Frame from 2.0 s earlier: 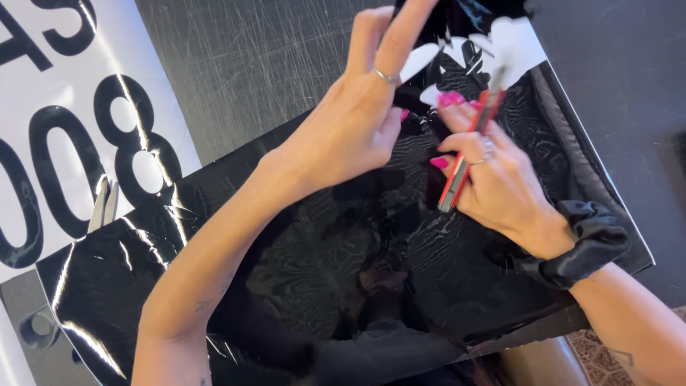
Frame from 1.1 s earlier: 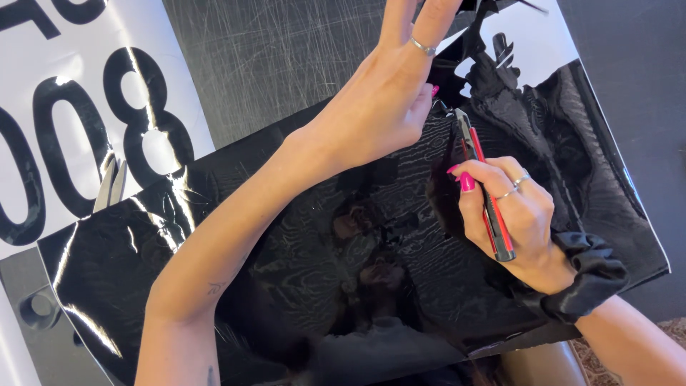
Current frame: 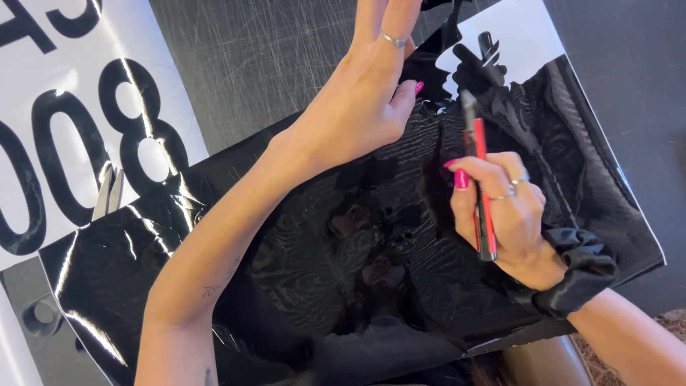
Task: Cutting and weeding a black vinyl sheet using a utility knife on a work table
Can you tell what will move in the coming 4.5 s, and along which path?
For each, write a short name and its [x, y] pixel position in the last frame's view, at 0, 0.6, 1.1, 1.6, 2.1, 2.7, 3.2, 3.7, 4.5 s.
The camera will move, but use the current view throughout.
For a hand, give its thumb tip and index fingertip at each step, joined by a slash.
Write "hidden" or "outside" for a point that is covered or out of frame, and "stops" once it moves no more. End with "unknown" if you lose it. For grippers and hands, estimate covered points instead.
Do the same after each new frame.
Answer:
red utility knife: [479, 177] [467, 143] [478, 146] [462, 151] [457, 149] [449, 160] [499, 173] [478, 204] [479, 194]
strip of excess black vinyl: [434, 54] [413, 71] [419, 64] [433, 65] [457, 45] [507, 44] [426, 58] [416, 59] [412, 61]
left hand: [403, 83]/outside [379, 77]/[387, 64] [381, 82]/[390, 60] [375, 96]/[445, 2] [388, 109]/outside [402, 156]/[490, 10] [369, 94]/outside [363, 87]/[402, 31] [363, 86]/[405, 14]
right hand: [460, 173]/[454, 162] [425, 167]/[445, 160] [430, 165]/[450, 159] [417, 180]/[440, 171] [410, 184]/[436, 169] [425, 176]/[432, 160] [461, 184]/[468, 163] [459, 186]/[457, 182] [462, 176]/[462, 177]

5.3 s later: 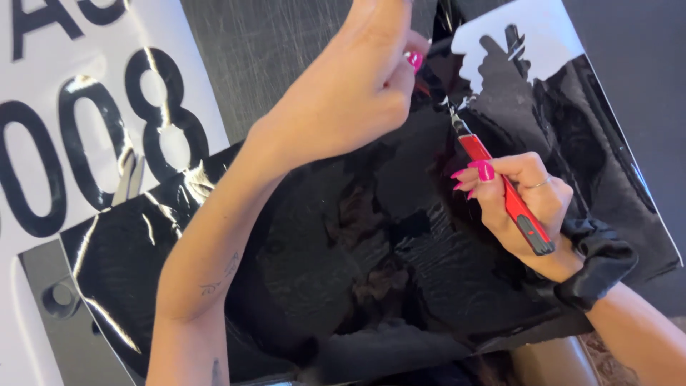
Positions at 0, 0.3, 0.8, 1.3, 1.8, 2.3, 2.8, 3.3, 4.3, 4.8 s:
red utility knife: [502, 184] [508, 187] [538, 190] [491, 152] [463, 135] [505, 163] [473, 183] [468, 175] [481, 177] [470, 183]
strip of excess black vinyl: [442, 54] [448, 55] [431, 61] [410, 67] [400, 53] [404, 58] [397, 60] [410, 40] [508, 47] [441, 67]
left hand: [387, 70]/outside [395, 68]/outside [377, 52]/[392, 40] [354, 60]/[337, 54] [358, 54]/[364, 30] [347, 64]/[320, 65] [346, 66]/[350, 53] [357, 92]/outside [378, 139]/[484, 1] [414, 104]/[431, 48]
right hand: [484, 171]/[484, 171] [494, 171]/[492, 172] [541, 168]/[538, 175] [452, 170]/[472, 163] [436, 149]/[457, 141] [478, 187]/[490, 148] [461, 162]/[417, 127] [449, 161]/[417, 127] [457, 175]/[447, 174] [447, 160]/[422, 142]

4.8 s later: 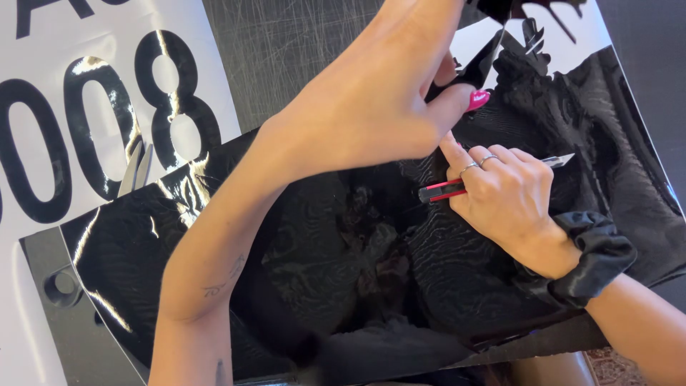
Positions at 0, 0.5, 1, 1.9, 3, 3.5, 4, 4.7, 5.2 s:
red utility knife: [493, 178] [495, 179] [619, 169] [527, 187] [481, 175] [454, 179] [450, 181] [454, 184] [531, 203]
strip of excess black vinyl: [488, 48] [484, 41] [467, 23] [462, 30] [443, 49] [447, 52] [456, 56] [458, 61] [435, 63]
left hand: [454, 88]/[479, 27] [440, 82]/[468, 26] [424, 53]/[448, 19] [414, 48]/[434, 24] [396, 30]/[393, 40] [401, 44]/[389, 48] [394, 74]/[421, 40] [391, 77]/[394, 63] [375, 53]/[370, 49]
right hand: [469, 154]/[443, 134] [468, 155]/[445, 132] [642, 180]/[593, 189] [480, 162]/[501, 157] [446, 170]/[451, 166] [412, 196]/[443, 170] [405, 198]/[440, 178] [412, 194]/[444, 179] [492, 172]/[490, 166]

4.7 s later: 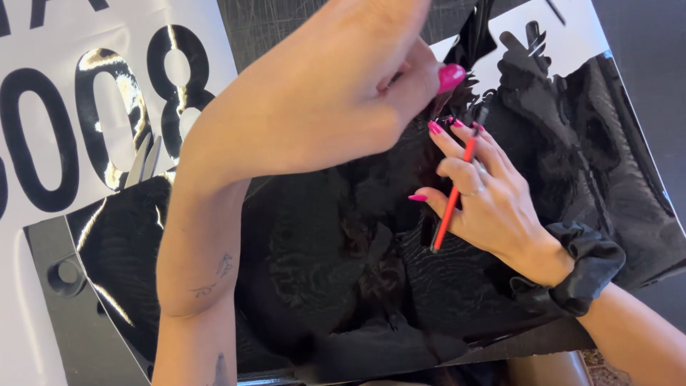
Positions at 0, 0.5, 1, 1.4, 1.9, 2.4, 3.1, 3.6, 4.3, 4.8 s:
red utility knife: [458, 180] [532, 198] [500, 186] [504, 180] [458, 174] [453, 175] [525, 153] [538, 162] outside [531, 28]
strip of excess black vinyl: [469, 51] [447, 54] [451, 53] [438, 57] [422, 67] [447, 63] [440, 61] [448, 47] [463, 27] [466, 21]
left hand: [405, 67]/[409, 53] [389, 45]/[387, 40] [396, 45]/[385, 37] [386, 35]/[349, 48] [369, 49]/[345, 51] [381, 63]/[355, 56] [371, 42]/[355, 43] [394, 67]/outside [413, 72]/outside unknown
right hand: [416, 189]/[448, 175] [495, 168]/[492, 163] [457, 159]/[458, 151] [478, 163]/[488, 156] [413, 188]/[446, 165] [409, 196]/[442, 170] [495, 143]/[510, 138] [506, 143]/[523, 137] outside outside

